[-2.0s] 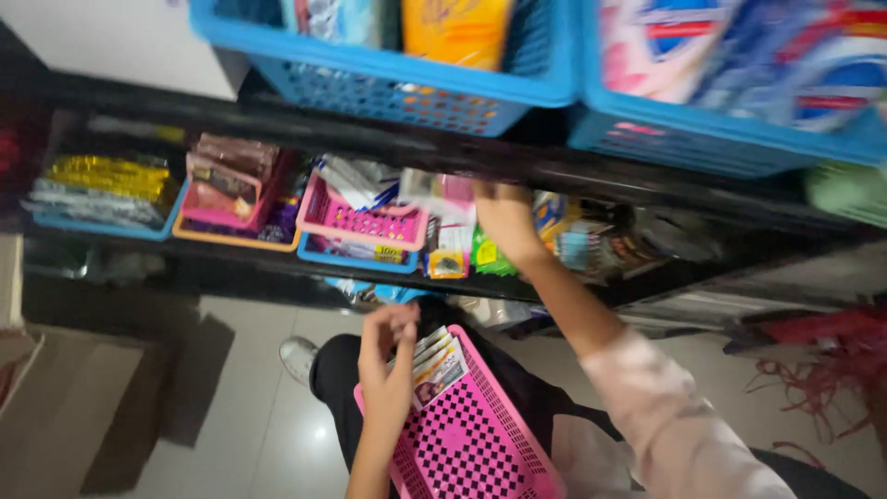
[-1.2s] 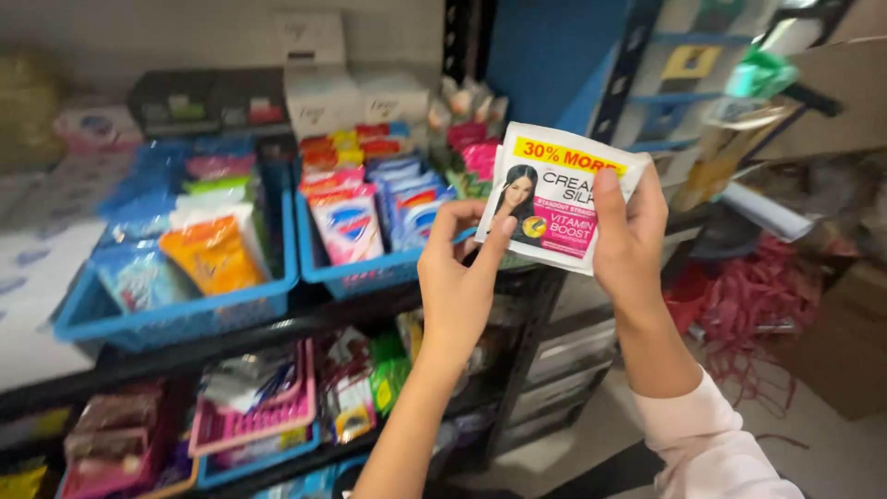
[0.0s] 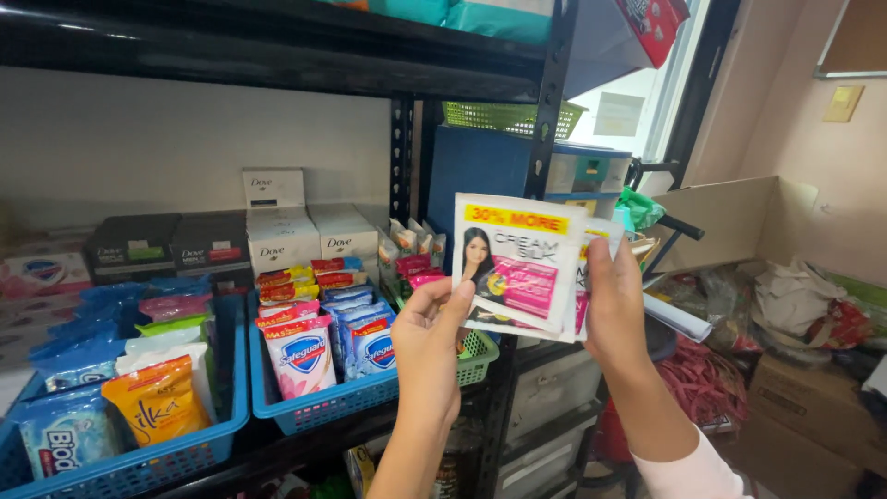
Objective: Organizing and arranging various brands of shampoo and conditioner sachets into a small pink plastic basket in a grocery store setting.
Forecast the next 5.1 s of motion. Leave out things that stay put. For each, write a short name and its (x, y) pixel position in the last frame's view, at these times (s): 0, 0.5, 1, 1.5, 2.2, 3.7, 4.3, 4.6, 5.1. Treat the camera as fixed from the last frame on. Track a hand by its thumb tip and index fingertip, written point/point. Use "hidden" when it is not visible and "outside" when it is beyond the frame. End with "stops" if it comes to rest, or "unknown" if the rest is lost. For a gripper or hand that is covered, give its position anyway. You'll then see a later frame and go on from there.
bunch of Cream Silk sachets: (524, 268) (571, 263) (534, 325) (453, 427) outside outside outside stops
pair of Cream Silk sachets: hidden (462, 260) (402, 355) outside outside outside hidden hidden hidden
left hand: (466, 289)/(467, 286) (427, 293)/(424, 294) (352, 397)/(340, 398) outside outside outside outside outside outside
right hand: (598, 241)/(581, 217) (576, 246)/(593, 224) (550, 299)/(553, 278) (468, 391)/(457, 374) (430, 467)/(419, 464) outside outside outside outside

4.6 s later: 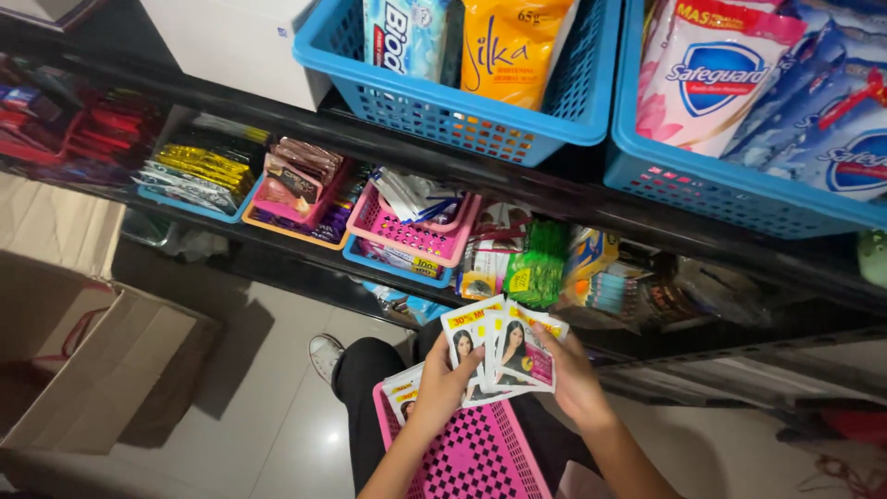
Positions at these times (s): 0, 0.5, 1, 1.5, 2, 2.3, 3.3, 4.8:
bunch of Cream Silk sachets: (504, 349) (507, 340) (504, 333) (504, 299) (521, 229) (525, 230) (496, 236) (491, 250)
left hand: (481, 350)/(476, 330) (471, 344)/(466, 322) (485, 353)/(474, 329) (466, 327)/(458, 306) (443, 329)/(438, 310) (446, 327)/(442, 310) (469, 323)/(468, 311) (454, 324)/(457, 313)
right hand: (538, 328)/(525, 317) (552, 320)/(538, 314) (538, 325)/(525, 315) (523, 310)/(517, 294) (539, 222)/(543, 220) (551, 226)/(557, 219) (511, 234)/(527, 222) (517, 285)/(522, 280)

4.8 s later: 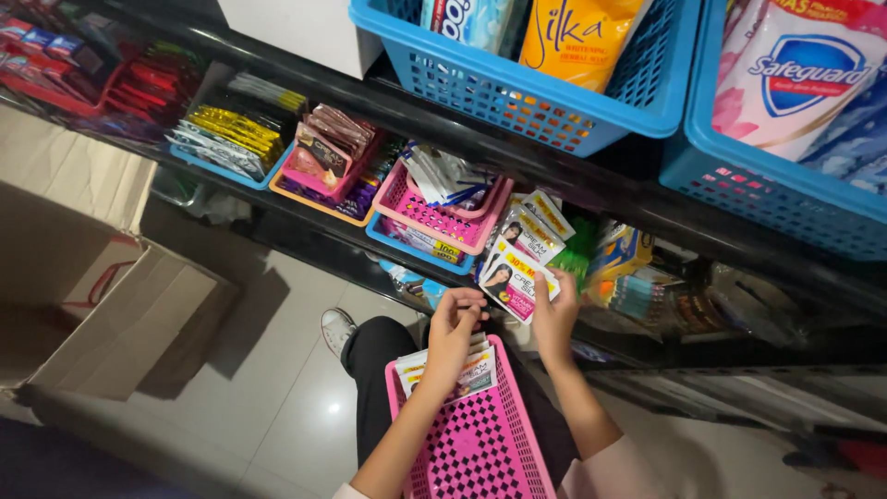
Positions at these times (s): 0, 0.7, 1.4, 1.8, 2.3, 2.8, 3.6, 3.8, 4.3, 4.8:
Cream Silk conditioner sachet: (518, 281) (511, 311) (499, 355) (560, 293) (512, 360) (466, 378) stops
Cream Silk conditioner sachet: hidden hidden (495, 388) (461, 393) (447, 378) (440, 369) (426, 376) stops
left hand: (475, 307)/(479, 297) (491, 316)/(475, 290) (472, 396)/(461, 388) (442, 404)/(432, 398) (422, 384)/(414, 376) (418, 384)/(411, 371) (422, 384)/(415, 368) (470, 424)/(468, 406) (482, 423)/(482, 400) (481, 407)/(483, 394)
right hand: (539, 275)/(545, 271) (529, 304)/(533, 302) (538, 353)/(536, 348) (595, 320)/(596, 311) (561, 345)/(555, 338) (502, 366)/(494, 360) (500, 366)/(497, 361) (499, 371)/(497, 361) (525, 305)/(532, 291) (528, 251)/(558, 224)

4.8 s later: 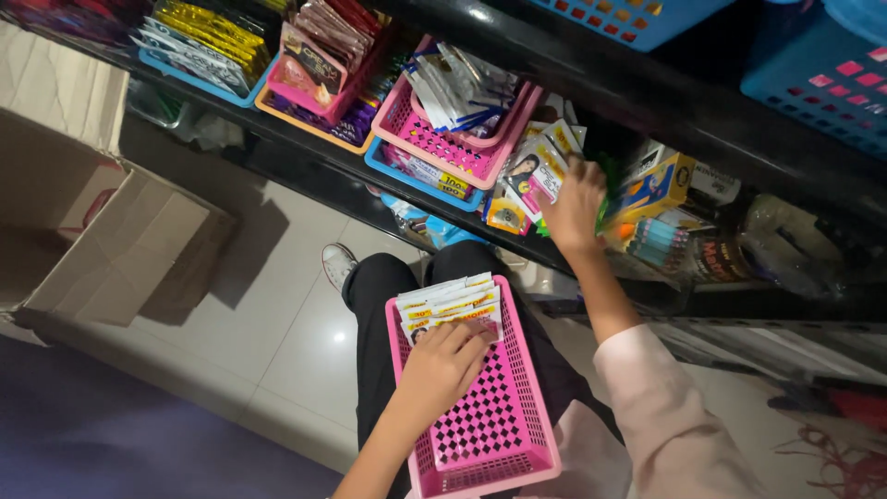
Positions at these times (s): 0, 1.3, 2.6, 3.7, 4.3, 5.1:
Cream Silk conditioner sachet: hidden (504, 300) (458, 330) (463, 325) (463, 328) (474, 325)
Cream Silk conditioner sachet: hidden (465, 341) (430, 334) (421, 337) (421, 337) hidden
left hand: (483, 355)/(485, 342) (453, 334)/(452, 319) (423, 339)/(412, 324) (485, 372)/(485, 325) (483, 377)/(486, 334) (486, 331)/(490, 316)
right hand: (536, 192)/(570, 162) (520, 299)/(509, 287) (478, 337)/(480, 323) (490, 308)/(498, 276) (501, 308)/(502, 272) (550, 176)/(601, 135)

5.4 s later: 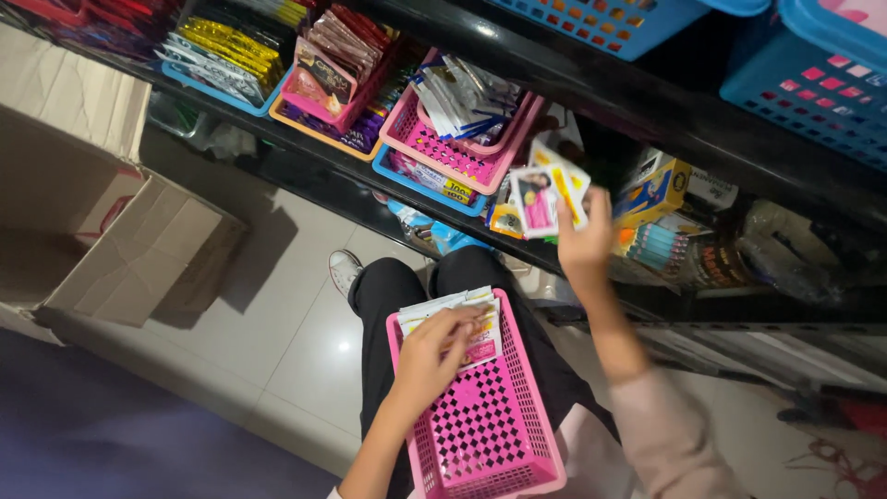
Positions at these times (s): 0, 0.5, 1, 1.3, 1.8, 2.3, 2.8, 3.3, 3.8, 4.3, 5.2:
bunch of Cream Silk sachets: (549, 194) (470, 326) (480, 322) (470, 351) (447, 353) (445, 348) (456, 334) hidden hidden hidden hidden
Dove sachet with gold circle: hidden hidden hidden hidden hidden hidden hidden hidden (524, 170) (522, 257) (546, 217)
left hand: (470, 326)/(477, 315) (439, 330)/(439, 308) (432, 370)/(437, 335) (422, 356)/(422, 340) (420, 356)/(416, 333) (465, 384)/(462, 364) (468, 385)/(464, 367) (476, 351)/(479, 339) (460, 339)/(465, 327) (456, 325)/(457, 305) (417, 316)/(409, 299)
right hand: (560, 205)/(574, 194) (499, 313)/(493, 297) (513, 297)/(510, 289) (500, 324)/(494, 320) (470, 341)/(464, 330) (467, 354)/(464, 334) (468, 358)/(466, 348) (535, 185)/(536, 179) (534, 158)/(532, 155) (553, 237)/(547, 234) (556, 236)/(558, 231)

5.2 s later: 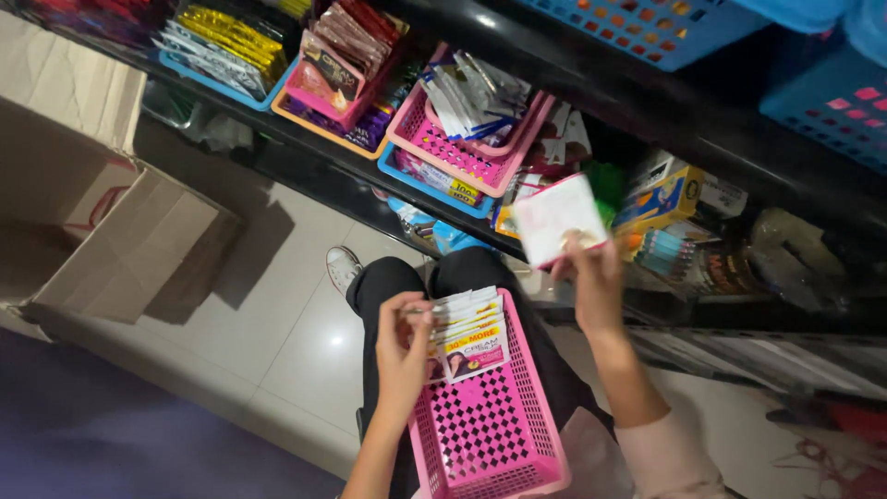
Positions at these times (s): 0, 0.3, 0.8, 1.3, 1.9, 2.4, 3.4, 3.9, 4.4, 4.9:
Dove sachet with gold circle: (560, 220) (604, 168) (475, 329) (454, 320) (438, 326) (474, 359) (439, 368) (435, 364) (431, 360) hidden
Dove sachet with maroon circle: hidden hidden hidden (566, 140) (570, 170) (535, 286) (487, 354) (485, 353) (480, 352) (493, 362)
left hand: (428, 317)/(419, 299) (410, 322)/(403, 305) (466, 332)/(459, 312) (445, 325)/(434, 307) (430, 333)/(418, 326) (460, 369)/(449, 356) (433, 367)/(425, 344) (487, 403)/(486, 375) (488, 392)/(489, 373) (463, 355)/(470, 344)
right hand: (570, 240)/(572, 235) (614, 191)/(615, 186) (506, 303)/(503, 304) (555, 138)/(577, 133) (576, 176)/(585, 178) (572, 286)/(574, 279) (516, 336)/(518, 336) (517, 337)/(519, 329) (532, 296)/(536, 284) (546, 152)/(566, 147)

